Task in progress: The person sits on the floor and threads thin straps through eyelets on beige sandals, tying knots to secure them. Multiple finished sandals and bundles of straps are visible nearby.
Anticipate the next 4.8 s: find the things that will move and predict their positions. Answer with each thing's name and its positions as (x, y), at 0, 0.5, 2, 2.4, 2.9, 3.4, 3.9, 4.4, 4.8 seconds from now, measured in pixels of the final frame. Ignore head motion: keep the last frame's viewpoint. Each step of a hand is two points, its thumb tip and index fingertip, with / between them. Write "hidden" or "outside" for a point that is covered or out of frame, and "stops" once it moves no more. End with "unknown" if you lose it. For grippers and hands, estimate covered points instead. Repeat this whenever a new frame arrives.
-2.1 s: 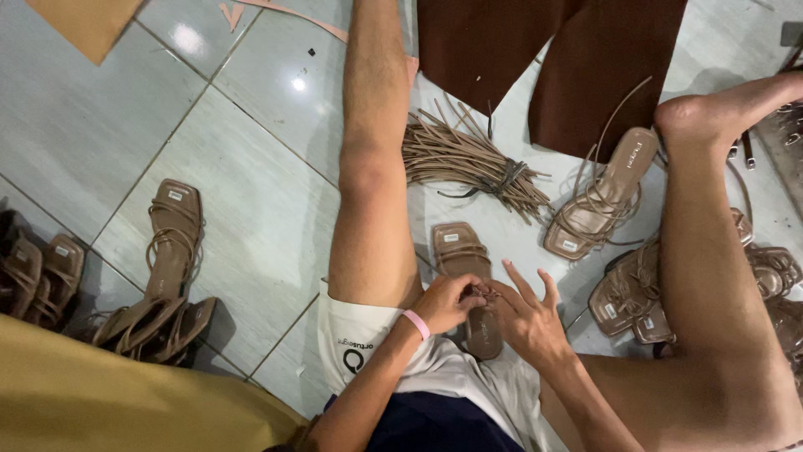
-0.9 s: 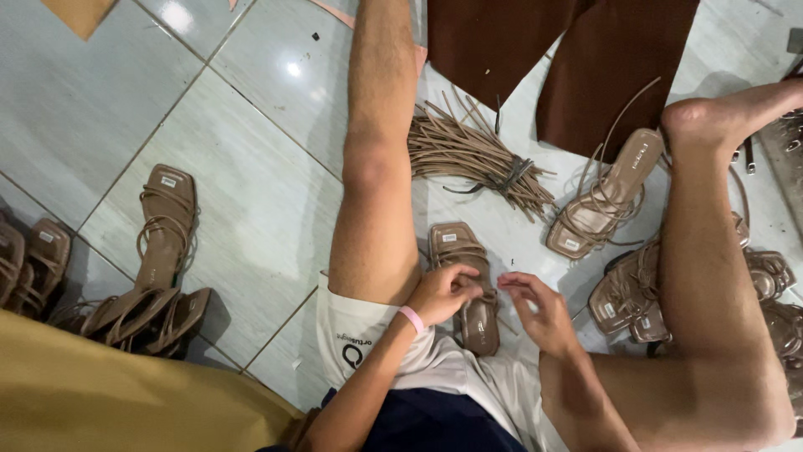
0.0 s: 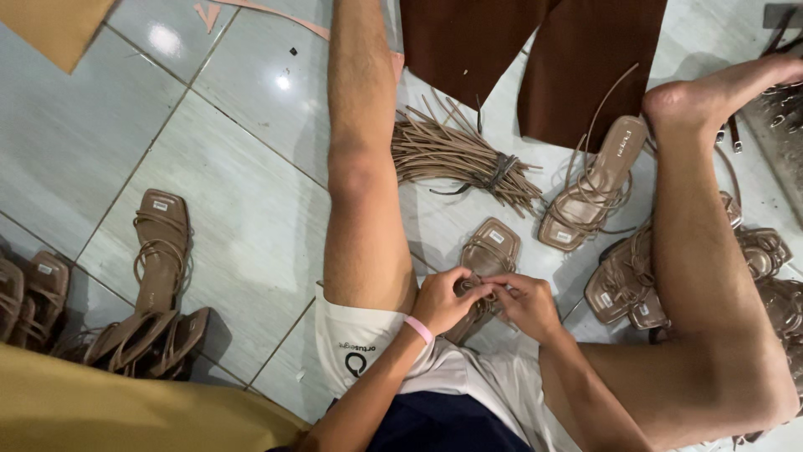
thin beige strap: hidden hidden hidden hidden hidden hidden hidden (624, 228) (533, 219)
left hand: (488, 291)/(473, 282) (485, 290)/(468, 288) (469, 307)/(474, 272) (471, 308)/(473, 266) (470, 299)/(469, 279) (475, 301)/(474, 259) (466, 251)/(460, 243) (461, 243)/(457, 236) (449, 265)/(464, 249)
right hand: (496, 289)/(488, 280) (491, 288)/(484, 280) (485, 284)/(480, 290) (496, 279)/(484, 281) (486, 295)/(486, 290) (525, 251)/(531, 239) (547, 173)/(546, 171) (650, 256)/(649, 245) (545, 239)/(538, 230)

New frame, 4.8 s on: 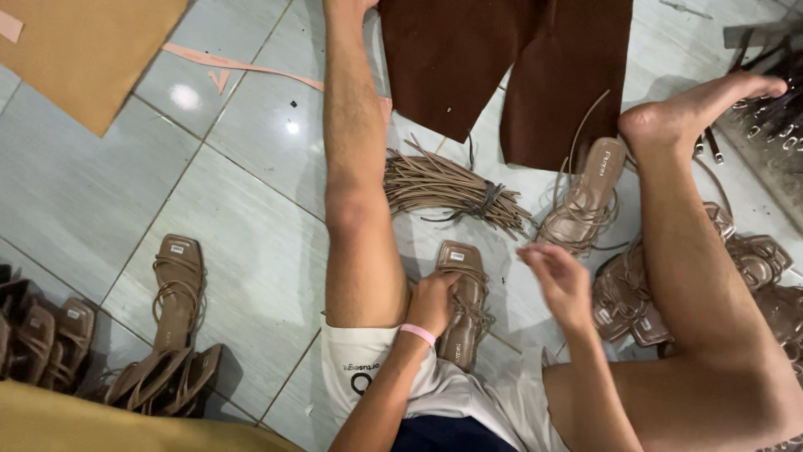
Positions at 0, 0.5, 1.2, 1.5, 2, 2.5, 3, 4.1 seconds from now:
thin beige strap: (522, 241) (473, 220) (450, 214) (475, 215) (480, 282) (476, 280) (473, 274) (491, 291)
left hand: (446, 290)/(460, 273) (448, 288)/(455, 273) (463, 290)/(471, 284) (474, 281)/(468, 278) (477, 287)/(471, 282) (472, 287)/(469, 284) (471, 278)/(460, 279) (477, 282)/(468, 279)
right hand: (535, 259)/(528, 251) (470, 267)/(466, 258) (469, 268)/(463, 269) (471, 259)/(466, 258) (495, 281)/(483, 277) (483, 282)/(480, 271) (480, 281)/(476, 266) (501, 315)/(491, 309)

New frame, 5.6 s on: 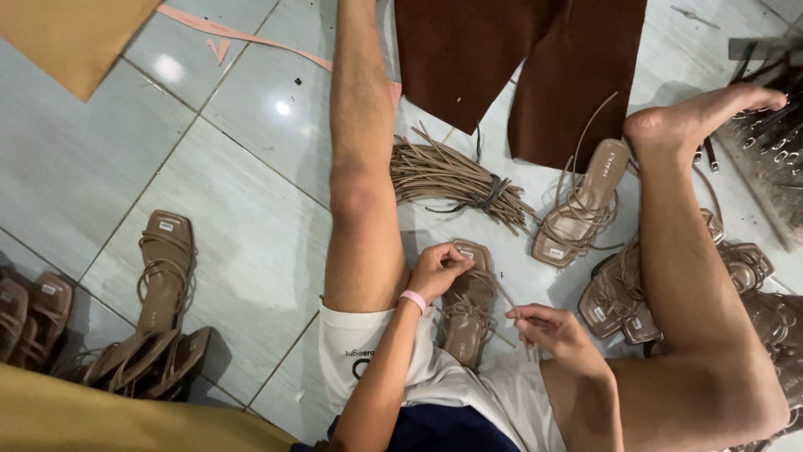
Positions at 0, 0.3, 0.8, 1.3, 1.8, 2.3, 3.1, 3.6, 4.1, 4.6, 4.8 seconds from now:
thin beige strap: (499, 289) (503, 288) (474, 275) (475, 272) (475, 273) (476, 273) (477, 270) (510, 275) (509, 272) (506, 279) (505, 280)
right hand: (522, 327)/(511, 318) (510, 328)/(508, 318) (456, 306)/(453, 300) (448, 303)/(447, 294) (449, 310)/(444, 299) (450, 298)/(451, 295) (477, 275)/(480, 267) (558, 276)/(553, 275) (497, 267)/(485, 263) (502, 273)/(495, 270) (495, 278)/(493, 269)

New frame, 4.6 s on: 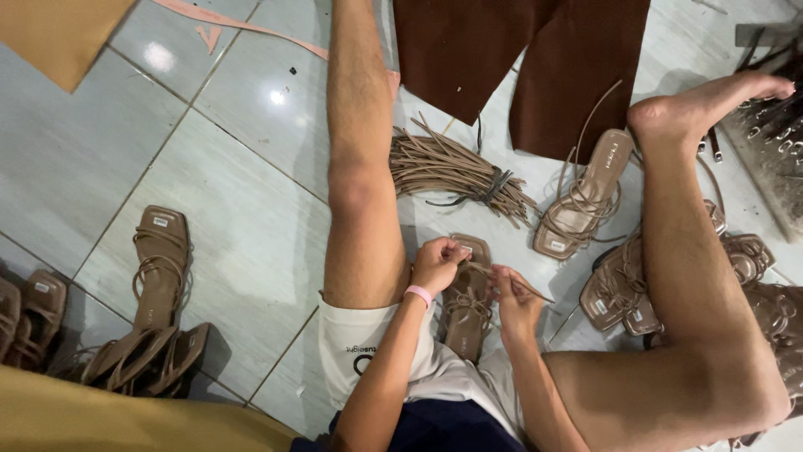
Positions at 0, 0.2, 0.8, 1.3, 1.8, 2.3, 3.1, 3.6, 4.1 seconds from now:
beige strappy sandal: (467, 298) (467, 298) (467, 298) (467, 298) (467, 298) (467, 298) (467, 298) (462, 283) (483, 284)
thin beige strap: (507, 277) (506, 279) (503, 270) (497, 264) (501, 265) (504, 273) (499, 270) (493, 267) (489, 263)
left hand: (467, 249)/(464, 252) (466, 255)/(460, 254) (462, 262)/(450, 254) (462, 256)/(454, 256) (464, 256)/(465, 249) (459, 248)/(458, 246) (461, 246)/(453, 244) (462, 268)/(468, 249) (464, 268)/(472, 255)
right hand: (503, 272)/(496, 268) (496, 277)/(494, 267) (483, 269)/(487, 256) (481, 268)/(482, 254) (487, 268)/(486, 256) (486, 274)/(485, 269) (463, 262)/(471, 256) (534, 259)/(540, 242) (502, 269)/(501, 259)

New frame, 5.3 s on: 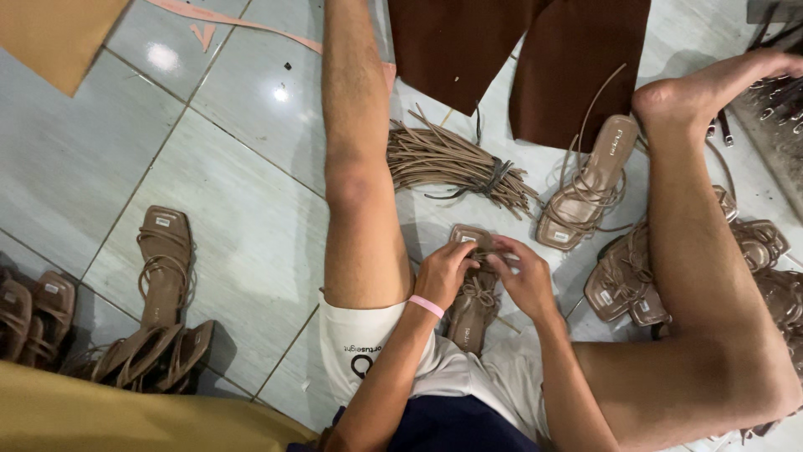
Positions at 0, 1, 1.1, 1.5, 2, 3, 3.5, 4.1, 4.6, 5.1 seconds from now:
beige strappy sandal: (472, 289) (469, 292) (469, 293) (490, 294) (515, 265) (516, 261) (520, 262) (517, 258) (515, 257) (519, 267)
thin beige strap: (486, 254) (478, 258) (476, 256) (471, 252) (475, 266) (484, 284) stops
left hand: (468, 262)/(474, 243) (470, 268)/(475, 238) (470, 265)/(473, 240) (472, 265)/(460, 246) (459, 271)/(466, 257) (470, 280)/(463, 266) (479, 290)/(464, 281) (475, 285)/(455, 280) (474, 286)/(451, 282) (477, 291)/(454, 288)
right hand: (494, 259)/(496, 241) (491, 264)/(493, 252) (490, 259)/(490, 249) (491, 255)/(480, 241) (506, 296)/(509, 283) (509, 309)/(507, 300) (504, 306)/(502, 295) (502, 301)/(505, 285) (499, 302)/(503, 290) (495, 304)/(492, 292)

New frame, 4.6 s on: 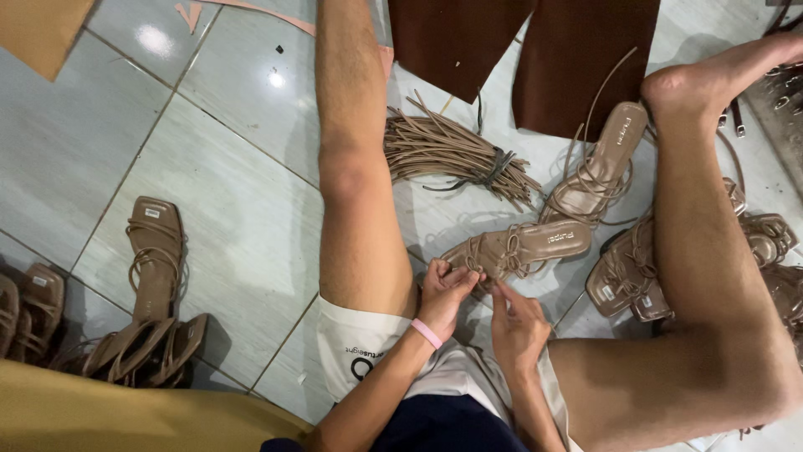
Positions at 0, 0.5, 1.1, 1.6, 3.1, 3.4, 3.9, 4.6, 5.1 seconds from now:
beige strappy sandal: (516, 247) (519, 257) (521, 257) (524, 258) (478, 282) stops
thin beige strap: (484, 275) (484, 275) (483, 274) (484, 276) (480, 248) (469, 241) stops
left hand: (473, 276)/(450, 271) (477, 281)/(453, 278) (481, 280)/(473, 265) (480, 279)/(477, 261) (471, 244)/(471, 237) (468, 237)/(467, 237) (466, 240)/(464, 241) (473, 240)/(459, 242) (470, 232)/(461, 239)
right hand: (498, 293)/(503, 280) (494, 294)/(492, 282) (492, 290)/(494, 281) (494, 293)/(498, 283) (498, 264)/(500, 243) (470, 249)/(474, 238) (475, 257)/(478, 243) (479, 256)/(487, 250) (475, 251)/(481, 245)

